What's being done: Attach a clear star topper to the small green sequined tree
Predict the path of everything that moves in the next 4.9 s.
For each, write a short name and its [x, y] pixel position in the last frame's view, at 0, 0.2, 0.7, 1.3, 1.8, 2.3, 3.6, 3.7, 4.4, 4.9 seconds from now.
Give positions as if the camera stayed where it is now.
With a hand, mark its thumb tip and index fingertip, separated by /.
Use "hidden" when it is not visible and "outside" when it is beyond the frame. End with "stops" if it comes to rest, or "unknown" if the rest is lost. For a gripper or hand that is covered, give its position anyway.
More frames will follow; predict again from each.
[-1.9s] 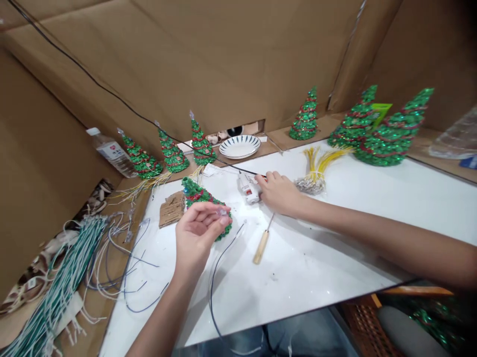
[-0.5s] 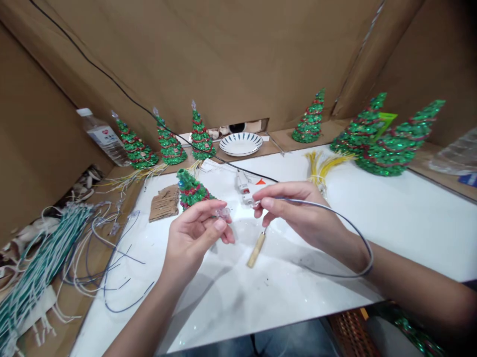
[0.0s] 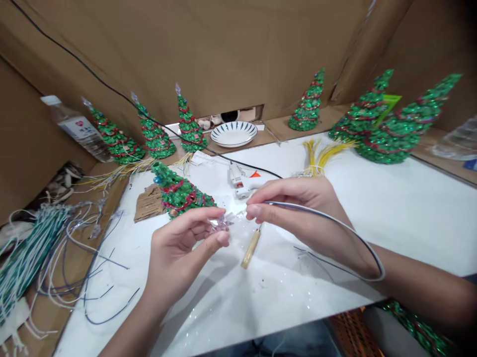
blue and white LED wire: [369, 248] [360, 245] [356, 245] [349, 251] [347, 252] [345, 253] [341, 252] [341, 252] [345, 253] [347, 258]
left hand: [226, 237]/[224, 213] [227, 235]/[224, 211] [229, 236]/[227, 213] [230, 239]/[230, 215] [232, 239]/[230, 215] [234, 236]/[231, 217] stops
right hand: [249, 210]/[248, 209] [247, 208]/[246, 209] [248, 207]/[246, 210] [247, 210]/[244, 214] [245, 210]/[242, 215] [244, 212]/[243, 218] [240, 216]/[240, 224] [240, 215]/[241, 225] [241, 221]/[239, 218] [241, 222]/[245, 227]

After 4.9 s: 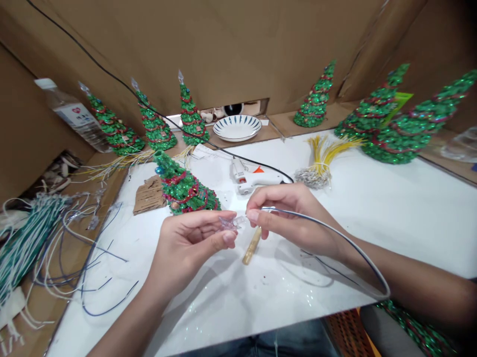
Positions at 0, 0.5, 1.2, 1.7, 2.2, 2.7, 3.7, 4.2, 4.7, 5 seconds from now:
blue and white LED wire: [369, 260] [370, 260] [368, 261] [368, 263] [372, 250] [395, 281] [377, 262] [378, 267] [368, 276] [364, 283]
left hand: [237, 233]/[235, 215] [236, 237]/[235, 217] [238, 237]/[235, 217] [239, 238]/[236, 218] [236, 238]/[236, 216] [241, 240]/[240, 221] [240, 242]/[239, 223] [239, 241]/[237, 221] [230, 232]/[234, 216] [229, 234]/[234, 216]
right hand: [247, 218]/[250, 223] [247, 219]/[249, 225] [247, 219]/[247, 224] [247, 221]/[247, 227] [247, 220]/[247, 226] [250, 225]/[245, 233] [243, 226]/[247, 238] [245, 226]/[248, 240] [256, 228]/[249, 219] [258, 229]/[250, 224]

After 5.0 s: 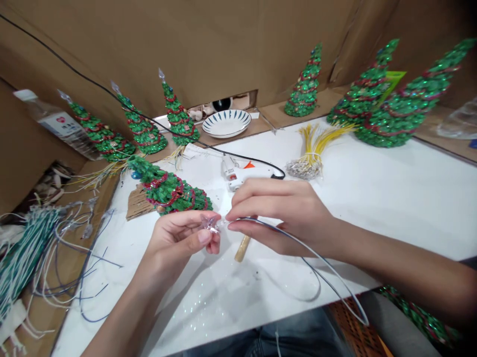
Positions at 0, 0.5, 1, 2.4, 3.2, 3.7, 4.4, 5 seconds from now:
clear star topper: [212, 224] [213, 227] [211, 227] [213, 224] [216, 225] [217, 226] [217, 235] [221, 231]
blue and white LED wire: [339, 277] [343, 278] [340, 283] [307, 296] [296, 298] [376, 260] [368, 168] [318, 149]
left hand: [212, 234]/[216, 216] [213, 235]/[220, 220] [211, 232]/[219, 222] [212, 223]/[222, 222] [217, 227]/[226, 224] [218, 217]/[225, 241] [219, 222]/[206, 257] [217, 222]/[210, 265]
right hand: [237, 228]/[230, 223] [239, 226]/[234, 229] [240, 224]/[231, 224] [239, 225]/[231, 231] [239, 228]/[231, 234] [226, 223]/[228, 222] [224, 227]/[224, 234] [223, 218]/[228, 219]

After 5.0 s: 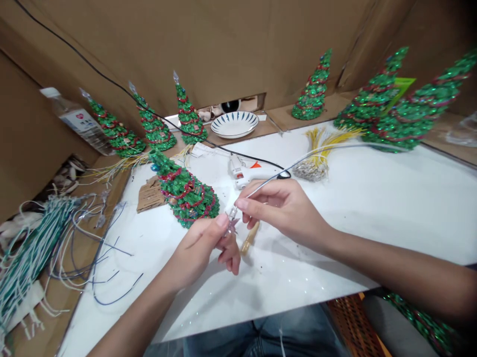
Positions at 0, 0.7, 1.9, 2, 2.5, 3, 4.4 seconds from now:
clear star topper: [231, 223] [235, 228] [229, 218] [231, 213] [230, 213] [230, 213] [223, 212]
blue and white LED wire: [328, 148] [329, 132] [333, 151] [336, 152] [316, 155] [337, 165] [327, 166]
left hand: [228, 214]/[219, 254] [231, 221]/[226, 261] [221, 212]/[228, 240] [229, 216]/[228, 240] [228, 215]/[229, 240] [223, 211]/[225, 237] [218, 209]/[222, 236]
right hand: [236, 209]/[239, 211] [238, 213]/[241, 215] [242, 203]/[243, 212] [243, 202]/[244, 210] [241, 206]/[241, 208] [245, 205]/[242, 209] [247, 201]/[243, 210]

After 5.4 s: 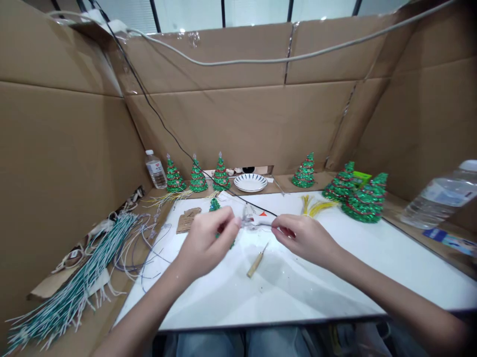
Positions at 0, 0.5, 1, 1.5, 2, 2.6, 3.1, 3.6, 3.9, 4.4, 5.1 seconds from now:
clear star topper: [243, 220] [254, 217] [240, 204] [221, 132] [221, 112] [220, 139] hidden hidden hidden hidden [236, 206]
blue and white LED wire: [287, 233] [312, 258] [258, 231] [240, 196] [236, 205] [234, 207] [237, 160] [224, 167] [222, 160] [213, 171] [224, 164]
small green sequined tree: [215, 210] [215, 210] [215, 210] [215, 210] [215, 210] [215, 210] [215, 210] [215, 210] [215, 210] [215, 210] [222, 225]
left hand: [239, 217]/[234, 240] [242, 231]/[249, 254] [254, 204]/[259, 220] [235, 140]/[242, 162] [230, 118]/[239, 137] [225, 143]/[231, 155] [222, 167]/[220, 170] [215, 169]/[217, 175] [214, 177]/[217, 176] [209, 182]/[210, 174] [225, 236]/[212, 203]
right hand: [276, 230]/[275, 233] [282, 222]/[283, 230] [252, 249]/[250, 239] [238, 231]/[242, 239] [243, 271]/[244, 273] [243, 281]/[236, 272] [231, 196]/[228, 190] [217, 174]/[215, 174] [212, 170]/[211, 169] [208, 177]/[210, 181] [210, 176]/[214, 184]

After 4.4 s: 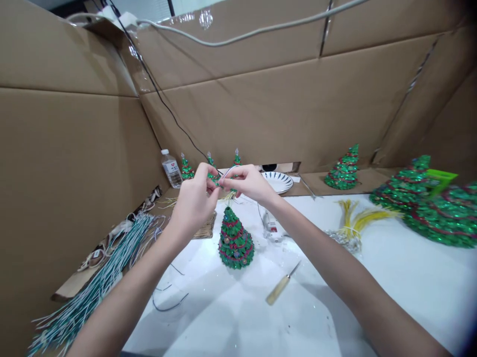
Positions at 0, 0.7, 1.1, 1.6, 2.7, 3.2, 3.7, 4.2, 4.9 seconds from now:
clear star topper: hidden [254, 219] [255, 217] [241, 231] hidden hidden hidden hidden hidden
blue and white LED wire: [226, 175] [239, 165] [239, 165] [231, 174] [237, 188] [244, 191] [228, 187] [228, 188] [240, 188]
small green sequined tree: [236, 240] [236, 239] [233, 237] [206, 225] [195, 222] stops
left hand: [221, 188]/[221, 178] [240, 253]/[226, 210] [244, 250]/[229, 219] [216, 232]/[198, 212] [205, 228]/[187, 211] stops
right hand: [220, 182]/[222, 186] [222, 181]/[227, 189] [220, 185]/[226, 192] [210, 207]/[216, 209] [210, 218]/[209, 226] [210, 222]/[211, 231] [206, 226]/[208, 232] [210, 227]/[207, 232] [218, 220]/[210, 226]

